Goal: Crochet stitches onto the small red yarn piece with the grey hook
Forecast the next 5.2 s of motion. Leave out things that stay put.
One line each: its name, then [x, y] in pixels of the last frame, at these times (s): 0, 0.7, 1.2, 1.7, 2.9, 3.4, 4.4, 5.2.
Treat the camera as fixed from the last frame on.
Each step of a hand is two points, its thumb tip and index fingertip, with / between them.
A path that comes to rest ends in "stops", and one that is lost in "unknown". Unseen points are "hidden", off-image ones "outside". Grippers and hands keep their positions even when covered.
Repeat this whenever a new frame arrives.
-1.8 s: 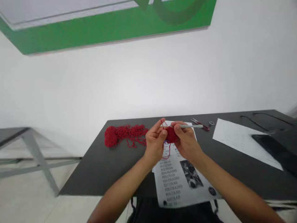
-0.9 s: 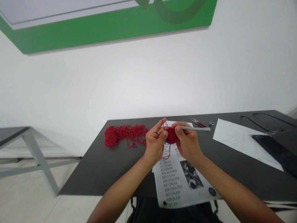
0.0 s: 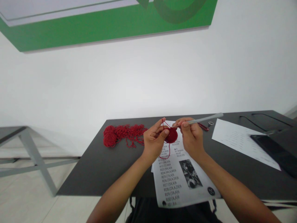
grey crochet hook: [195, 121] [198, 130] [184, 146] [189, 136] [178, 149] [186, 136] [185, 131] [186, 135]
small red crocheted yarn piece: [171, 135] [170, 134] [166, 132] [163, 130] [167, 131] [160, 134] [164, 134] [162, 131]
left hand: [170, 130]/[165, 118] [169, 131]/[165, 119] [167, 130]/[163, 119] [164, 126]/[158, 115] [167, 128]/[166, 121] [161, 129]/[160, 119] [165, 129]/[167, 123] [172, 140]/[168, 121]
right hand: [183, 121]/[178, 125] [179, 127]/[176, 129] [169, 135]/[166, 132] [171, 131]/[168, 129] [166, 129]/[167, 126] [171, 134]/[171, 134] [173, 128]/[168, 128] [170, 130]/[169, 129]

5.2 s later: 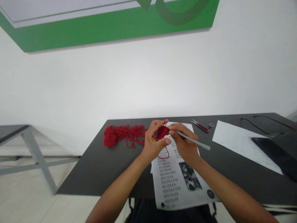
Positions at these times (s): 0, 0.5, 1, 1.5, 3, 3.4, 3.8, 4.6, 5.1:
left hand: [171, 141]/[168, 122] [166, 133]/[169, 130] [165, 133]/[168, 126] [166, 133]/[169, 127] [156, 121]/[165, 124] [156, 121]/[162, 125] [159, 125]/[162, 124] [171, 132]/[165, 119] [166, 130]/[163, 119]

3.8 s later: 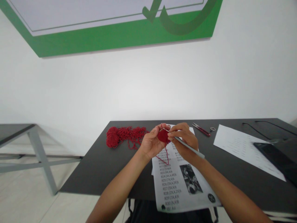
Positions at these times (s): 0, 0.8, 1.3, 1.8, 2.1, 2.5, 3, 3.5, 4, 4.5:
grey crochet hook: [182, 142] [186, 136] [186, 135] [194, 128] [196, 130] [195, 139] [176, 148] [182, 140] [182, 138] [183, 136]
small red crocheted yarn piece: [164, 136] [168, 135] [168, 136] [171, 138] [171, 138] [169, 138] [169, 135] [163, 132] [160, 130] [159, 129]
left hand: [161, 127]/[164, 126] [173, 134]/[167, 121] [168, 132]/[165, 122] [172, 134]/[168, 122] [173, 134]/[168, 123] [171, 134]/[168, 123] [169, 132]/[165, 122] [165, 129]/[162, 121] [161, 126]/[161, 121] [160, 126]/[161, 122]
right hand: [170, 136]/[168, 137] [171, 131]/[171, 130] [172, 131]/[172, 129] [181, 127]/[177, 130] [181, 129]/[178, 132] [176, 135]/[174, 135] [170, 139]/[166, 134] [169, 134]/[168, 134] [171, 134]/[168, 132] [175, 130]/[170, 132]

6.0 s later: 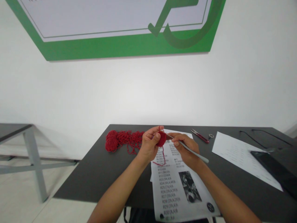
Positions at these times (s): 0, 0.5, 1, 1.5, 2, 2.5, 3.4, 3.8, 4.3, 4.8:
grey crochet hook: [185, 146] [184, 142] [189, 142] [192, 142] [188, 150] [181, 156] [183, 144] [179, 150] [185, 138] [180, 152]
small red crocheted yarn piece: [161, 138] [164, 141] [165, 139] [166, 141] [166, 139] [168, 138] [161, 136] [160, 135] [163, 138] [166, 138]
left hand: [161, 134]/[161, 128] [165, 137]/[165, 132] [168, 137]/[166, 130] [169, 138]/[167, 131] [169, 138]/[169, 131] [171, 137]/[169, 129] [161, 131]/[160, 126] [160, 131]/[160, 126] [164, 134]/[164, 128] [168, 134]/[167, 130]
right hand: [174, 141]/[172, 142] [182, 135]/[179, 140] [176, 136]/[172, 135] [179, 137]/[175, 138] [173, 142]/[169, 141] [171, 143]/[166, 138] [173, 137]/[169, 138] [167, 141]/[164, 134] [179, 132]/[175, 137] [168, 138]/[168, 136]

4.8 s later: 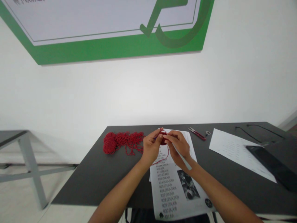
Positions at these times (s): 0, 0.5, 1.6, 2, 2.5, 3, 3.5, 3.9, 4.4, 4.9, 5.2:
grey crochet hook: [177, 151] [181, 144] [184, 137] [187, 137] [188, 141] [179, 155] [177, 147] [181, 135] [173, 154] [181, 144] [181, 145]
small red crocheted yarn piece: [163, 138] [158, 139] [163, 139] [163, 140] [164, 140] [165, 139] [157, 135] [161, 137] [165, 139] [159, 139] [157, 139]
left hand: [164, 134]/[164, 130] [161, 136]/[160, 127] [165, 137]/[164, 130] [166, 137]/[164, 130] [165, 137]/[164, 130] [166, 137]/[165, 131] [156, 131]/[156, 125] [161, 135]/[161, 128] [166, 136]/[165, 130] [160, 135]/[160, 129] [156, 134]/[159, 129]
right hand: [165, 138]/[164, 135] [169, 139]/[164, 140] [173, 133]/[169, 134] [175, 134]/[171, 136] [173, 137]/[170, 138] [168, 142]/[164, 138] [164, 140]/[162, 139] [176, 130]/[172, 135] [166, 141]/[165, 138] [168, 140]/[168, 141] [169, 141]/[169, 142]

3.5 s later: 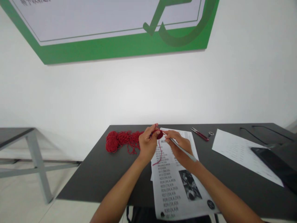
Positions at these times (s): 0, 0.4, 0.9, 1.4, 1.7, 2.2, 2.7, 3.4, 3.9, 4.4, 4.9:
grey crochet hook: [179, 146] [183, 134] [175, 153] [183, 144] [183, 145] [182, 139] [188, 137] [190, 142] [177, 153] [180, 147] [181, 149]
small red crocheted yarn piece: [159, 134] [162, 136] [166, 138] [160, 138] [158, 138] [162, 140] [165, 139] [166, 140] [167, 138] [159, 135] [160, 136]
left hand: [158, 130]/[158, 124] [162, 134]/[163, 127] [168, 136]/[167, 129] [162, 134]/[162, 128] [158, 133]/[160, 128] [161, 136]/[164, 132] [168, 137]/[165, 129] [168, 137]/[167, 131] [169, 137]/[168, 129] [161, 131]/[160, 126] [159, 131]/[160, 127]
right hand: [165, 139]/[163, 139] [178, 130]/[173, 135] [168, 140]/[166, 137] [170, 140]/[170, 140] [171, 141]/[171, 142] [178, 132]/[173, 140] [177, 133]/[172, 134] [175, 137]/[172, 138] [169, 143]/[165, 137] [166, 140]/[165, 140] [169, 142]/[166, 137]

